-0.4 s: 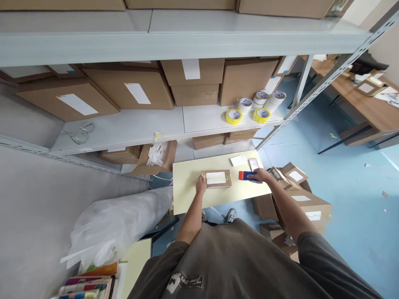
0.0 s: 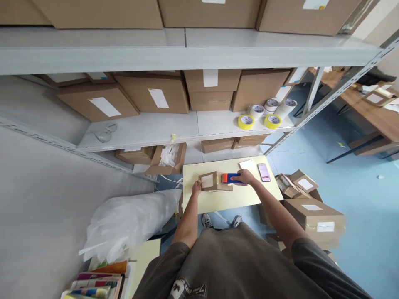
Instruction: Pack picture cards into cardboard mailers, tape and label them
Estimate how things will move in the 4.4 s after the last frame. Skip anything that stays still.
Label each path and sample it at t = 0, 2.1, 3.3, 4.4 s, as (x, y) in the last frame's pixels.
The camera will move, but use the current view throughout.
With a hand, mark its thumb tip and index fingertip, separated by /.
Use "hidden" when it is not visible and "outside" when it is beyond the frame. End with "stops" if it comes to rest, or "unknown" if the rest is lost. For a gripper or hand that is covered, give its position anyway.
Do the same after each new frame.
small cardboard mailer box: (213, 181) (220, 186) stops
orange and blue tape dispenser: (231, 178) (223, 183) (226, 181) (239, 182)
left hand: (200, 178)/(201, 181) (213, 182)/(211, 180) (203, 180)/(203, 181) (209, 181)/(207, 178)
right hand: (231, 179)/(239, 180) (222, 186)/(229, 183) (227, 183)/(234, 183) (238, 183)/(246, 183)

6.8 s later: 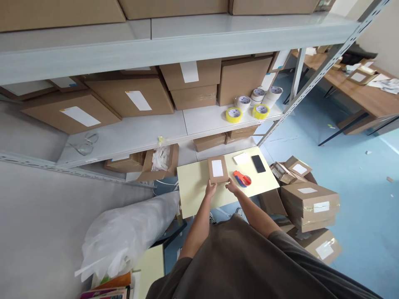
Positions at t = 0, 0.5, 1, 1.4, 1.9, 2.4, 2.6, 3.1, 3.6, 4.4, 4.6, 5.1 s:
stack of white labels: (241, 159) (241, 159) (239, 158) (239, 159) (242, 157) (246, 157) (248, 157) (247, 156) (260, 151) (242, 158) stops
white adhesive label: hidden hidden hidden hidden hidden hidden hidden hidden (244, 153) (227, 148) (229, 147) (243, 156)
left hand: (217, 182)/(211, 178) (223, 168)/(221, 162) (235, 158)/(235, 159) (234, 158)/(232, 158) (240, 158)/(240, 156) (247, 156)/(244, 156) (251, 155)/(246, 156) (252, 154)/(246, 155) (243, 150)/(239, 149) (231, 153)/(228, 154) (233, 152)/(229, 153) (248, 155)/(244, 154)
right hand: (226, 187)/(224, 179) (240, 172)/(240, 162) (246, 164)/(244, 157) (244, 167)/(240, 159) (246, 157)/(245, 154) (257, 152)/(257, 154) (260, 151)/(260, 154) (261, 150)/(260, 152) (272, 148)/(270, 149) (243, 154)/(238, 154) (244, 155)/(241, 157) (251, 153)/(248, 156)

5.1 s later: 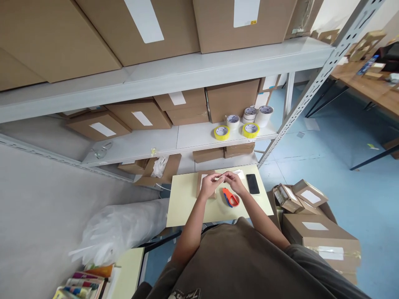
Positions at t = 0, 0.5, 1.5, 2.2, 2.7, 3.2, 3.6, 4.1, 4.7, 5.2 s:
small cardboard mailer box: (205, 185) (205, 185) (205, 185) (205, 185) (205, 185) (205, 185) (207, 183) (196, 182) (211, 175) (278, 192)
white adhesive label: (216, 178) (205, 172) (126, 201) (180, 180) (204, 181) (206, 183) (207, 181) (193, 181) (206, 176) (285, 195)
label backing paper: hidden (224, 174) (148, 171) hidden hidden hidden hidden hidden hidden hidden
left hand: (222, 177)/(221, 175) (195, 171)/(197, 172) (119, 203)/(127, 201) (181, 190)/(181, 187) (201, 185)/(201, 187) (203, 188)/(201, 187) (206, 189)/(207, 183) unknown
right hand: (222, 177)/(222, 178) (234, 174)/(234, 176) (149, 174)/(154, 173) (182, 185)/(186, 187) (206, 186)/(210, 185) (209, 189)/(213, 187) (211, 190)/(214, 186) (200, 191)/(203, 189) (209, 191)/(214, 186) (280, 210)/(281, 209)

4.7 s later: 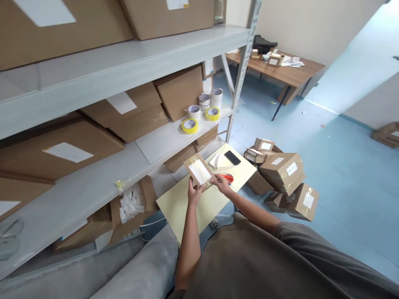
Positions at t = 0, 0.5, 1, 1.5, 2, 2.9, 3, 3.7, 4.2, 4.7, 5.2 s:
small cardboard mailer box: (199, 172) (253, 152) (271, 145) (278, 149) stops
orange and blue tape dispenser: (226, 179) (226, 179) (226, 179) (226, 179) (226, 179) (225, 178) (226, 179) (219, 172) (202, 166) (196, 160) (192, 155)
white adhesive label: (199, 172) (261, 148) (292, 134) hidden hidden hidden hidden hidden hidden hidden hidden
left hand: (205, 184)/(192, 175) (258, 155)/(251, 148) (281, 134)/(275, 128) (265, 132)/(261, 129) (227, 147)/(223, 143) (216, 186)/(213, 184) (219, 190)/(215, 188) (210, 182)/(207, 179) (189, 172)/(189, 169) (183, 168)/(180, 163) (180, 163)/(176, 159)
right hand: (211, 181)/(211, 176) (265, 159)/(264, 159) (291, 143)/(289, 144) (283, 139)/(282, 137) (241, 146)/(238, 141) (227, 183)/(225, 180) (227, 185)/(226, 180) (225, 175)/(222, 172) (208, 170)/(205, 168) (203, 164)/(198, 161) (202, 158)/(195, 153)

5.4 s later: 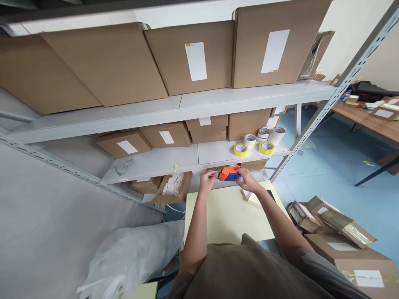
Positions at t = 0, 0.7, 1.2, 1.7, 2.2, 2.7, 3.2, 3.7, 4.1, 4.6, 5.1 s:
orange and blue tape dispenser: (230, 174) (238, 179) (242, 182) (245, 181) (241, 185) (239, 185) (240, 181) (239, 178) (248, 172) (244, 178) (249, 178)
clear whitish tape roll: hidden (244, 185) (238, 183) (238, 186) (246, 189) (246, 189) (237, 188) (234, 188) (226, 186) (230, 187) (230, 184)
left hand: (219, 172)/(219, 173) (223, 175)/(223, 174) (228, 182)/(227, 173) (232, 186)/(231, 177) (226, 179)/(228, 178) (226, 179)/(229, 181) (233, 188)/(234, 179) (231, 186)/(231, 180) (223, 185)/(223, 178) (224, 183)/(215, 172) (224, 179)/(225, 177)
right hand: (236, 180)/(232, 173) (241, 187)/(240, 178) (241, 192)/(241, 180) (245, 193)/(241, 182) (242, 194)/(243, 186) (242, 194)/(240, 182) (241, 191)/(241, 180) (239, 185)/(243, 175) (247, 178)/(253, 171) (242, 187)/(249, 178) (247, 188)/(255, 179)

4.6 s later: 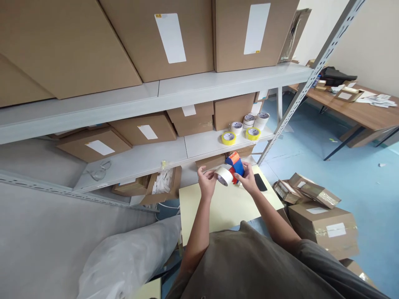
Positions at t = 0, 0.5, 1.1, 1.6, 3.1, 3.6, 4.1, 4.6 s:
orange and blue tape dispenser: (235, 165) (240, 165) (255, 156) (258, 155) (235, 155) (234, 164) (238, 167) (229, 176)
clear whitish tape roll: (223, 175) (222, 173) (222, 134) (235, 121) stops
yellow tape roll: (229, 138) (229, 138) (229, 138) (229, 138) (218, 162) (218, 172) (221, 172) (215, 173)
left hand: (216, 173)/(206, 163) (215, 169)/(217, 167) (216, 134)/(218, 137) (230, 117)/(229, 121) (219, 173)/(223, 168) (219, 183)/(222, 178) (220, 181)/(223, 174) (219, 174)/(222, 170)
right hand: (234, 173)/(240, 164) (239, 174)/(246, 165) (254, 163)/(259, 157) (257, 163)/(262, 157) (231, 163)/(239, 157) (228, 177)/(237, 165) (230, 180)/(240, 168) (227, 186)/(238, 175)

